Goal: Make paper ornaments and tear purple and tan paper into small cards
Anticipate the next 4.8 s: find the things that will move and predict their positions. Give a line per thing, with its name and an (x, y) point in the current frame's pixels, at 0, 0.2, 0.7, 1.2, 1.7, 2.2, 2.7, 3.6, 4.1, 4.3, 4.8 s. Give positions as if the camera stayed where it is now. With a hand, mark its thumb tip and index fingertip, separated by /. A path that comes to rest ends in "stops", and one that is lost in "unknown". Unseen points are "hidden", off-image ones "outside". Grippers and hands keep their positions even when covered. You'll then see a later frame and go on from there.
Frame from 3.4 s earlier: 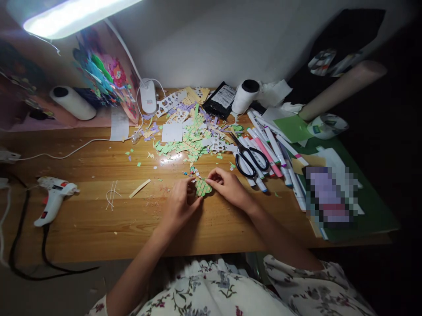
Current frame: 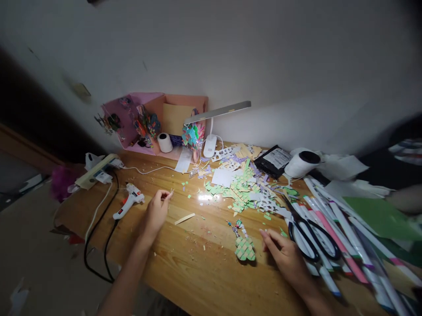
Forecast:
bunch of short white strings: (169, 194) (194, 178) (204, 178) hidden hidden hidden hidden (203, 190) (203, 190) (203, 190) hidden
short white string piece: hidden hidden hidden hidden hidden (234, 190) (252, 229) (255, 226) (245, 223) (246, 222) hidden
left hand: (170, 195)/(171, 196) (191, 178)/(191, 179) (203, 180)/(205, 179) (212, 165)/(210, 161) (210, 159)/(209, 159) (237, 186)/(233, 185) (262, 230)/(253, 222) (262, 232)/(252, 225) (248, 217)/(239, 209) (249, 221)/(243, 212) (230, 188)/(230, 183)
right hand: (260, 234)/(267, 251) (261, 234)/(268, 252) (258, 238)/(268, 255) (255, 242)/(263, 260) (254, 243)/(261, 261) (256, 240)/(247, 237) (252, 241)/(248, 249) (258, 236)/(254, 242) (257, 236)/(249, 232) (264, 231)/(263, 235) (291, 225)/(291, 223)

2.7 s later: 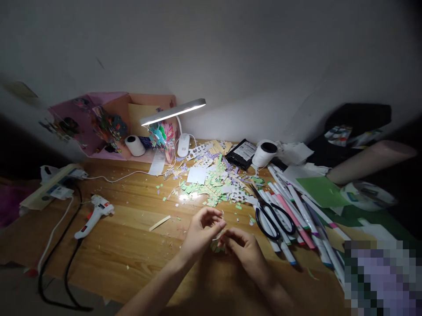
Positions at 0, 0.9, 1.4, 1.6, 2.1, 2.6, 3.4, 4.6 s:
black scissors: (269, 214) (269, 214) (269, 214) (269, 214) (269, 214) (264, 208) (281, 199) (284, 200)
left hand: (227, 223)/(221, 216) (228, 224)/(221, 219) (215, 212)/(209, 206) (216, 216)/(213, 208) (201, 186)/(201, 181) (259, 153)/(255, 151) (277, 136)/(275, 138) (275, 158)/(261, 143)
right hand: (221, 235)/(219, 243) (226, 228)/(225, 234) (226, 229)/(220, 226) (231, 223)/(232, 226) (255, 213)/(256, 210) (270, 215)/(272, 209) (284, 207)/(289, 200) (286, 209)/(291, 204)

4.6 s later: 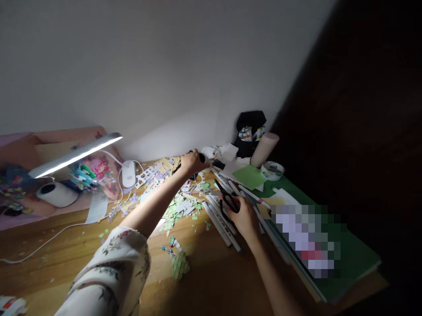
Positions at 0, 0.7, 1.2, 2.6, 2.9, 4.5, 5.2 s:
black scissors: (226, 198) (235, 192) (238, 200) (238, 205) (247, 204) (214, 161) (179, 232)
white thread spool: (202, 161) (209, 168) (216, 183) (221, 202) (229, 198) (204, 162) (199, 163)
length of white thread: hidden hidden hidden (196, 192) (179, 185) hidden (155, 218)
left hand: (210, 166)/(199, 156) (204, 181)/(207, 177) (211, 188)/(217, 173) (176, 178)/(183, 193) (133, 174)/(149, 175) unknown
right hand: (229, 206)/(232, 200) (232, 198)/(237, 195) (230, 197)/(233, 204) (229, 202)/(230, 198) (237, 198)/(237, 192) (217, 155)/(216, 154) (212, 204)/(190, 222)

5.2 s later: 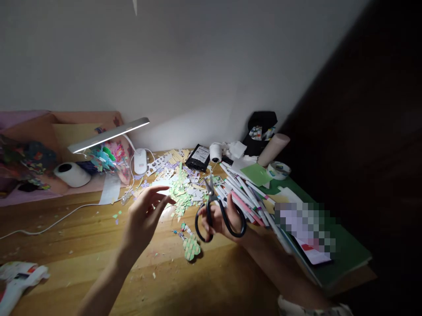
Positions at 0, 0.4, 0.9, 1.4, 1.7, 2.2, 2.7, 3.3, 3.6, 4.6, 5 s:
black scissors: (216, 209) (197, 245) (204, 232) (207, 230) (206, 233) (204, 236) (206, 239) (202, 241) stops
length of white thread: (178, 200) (173, 204) (181, 210) hidden hidden hidden hidden hidden (190, 215) (192, 221) (192, 223)
left hand: (169, 199)/(167, 190) (171, 201)/(171, 194) (178, 211)/(184, 206) (192, 217)/(187, 230) (192, 224)/(196, 234) (192, 230)/(200, 237) (194, 232)/(200, 241) (188, 216)/(190, 227) (185, 214)/(188, 224) (193, 215)/(189, 220) (193, 217)/(187, 221)
right hand: (230, 192)/(207, 208) (211, 219)/(188, 270) (220, 213)/(197, 252) (231, 217)/(200, 252) (236, 225)/(193, 256) (234, 219)/(193, 263) (238, 222)/(194, 267) (235, 237)/(187, 263) (237, 230)/(194, 266) unknown

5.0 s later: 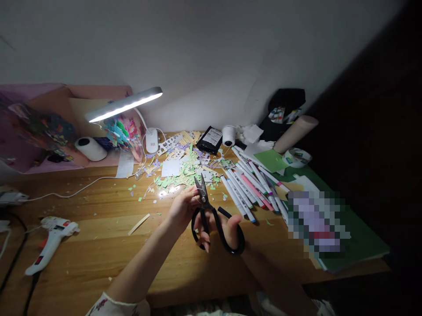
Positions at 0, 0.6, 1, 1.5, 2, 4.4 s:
black scissors: (210, 214) (210, 217) (214, 215) (209, 217) (208, 219) (230, 191)
length of white thread: (202, 198) (193, 191) hidden hidden hidden (145, 173)
left hand: (203, 193)/(196, 196) (197, 187)/(191, 197) (196, 190)/(193, 202) (186, 184)/(182, 197) (185, 191)/(180, 205) (142, 170)/(152, 170)
right hand: (241, 218)/(196, 228) (240, 205)/(190, 238) (244, 199)/(197, 230) (239, 210)/(192, 240) (240, 207)/(197, 244) (223, 192)/(226, 195)

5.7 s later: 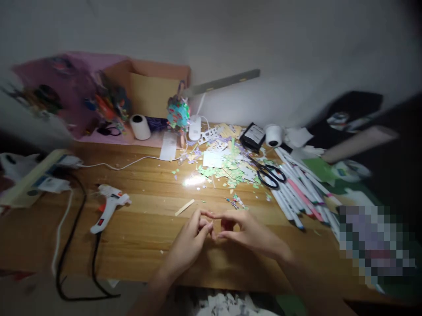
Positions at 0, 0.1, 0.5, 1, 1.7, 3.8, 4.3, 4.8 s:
length of white thread: (212, 231) (218, 235) (244, 239) (269, 232) (268, 230) hidden (276, 230) (276, 230)
light green paper sheet: (318, 170) (318, 170) (318, 170) (318, 170) (318, 170) (321, 162) (335, 161) (355, 158)
left hand: (212, 222)/(213, 219) (219, 227)/(218, 228) (240, 240)/(240, 236) (246, 241)/(248, 244) (242, 237)/(255, 230) unknown
right hand: (217, 235)/(210, 226) (221, 240)/(219, 241) (254, 249)/(246, 230) (278, 232)/(273, 230) (270, 232)/(266, 225) (318, 149)/(319, 146) unknown

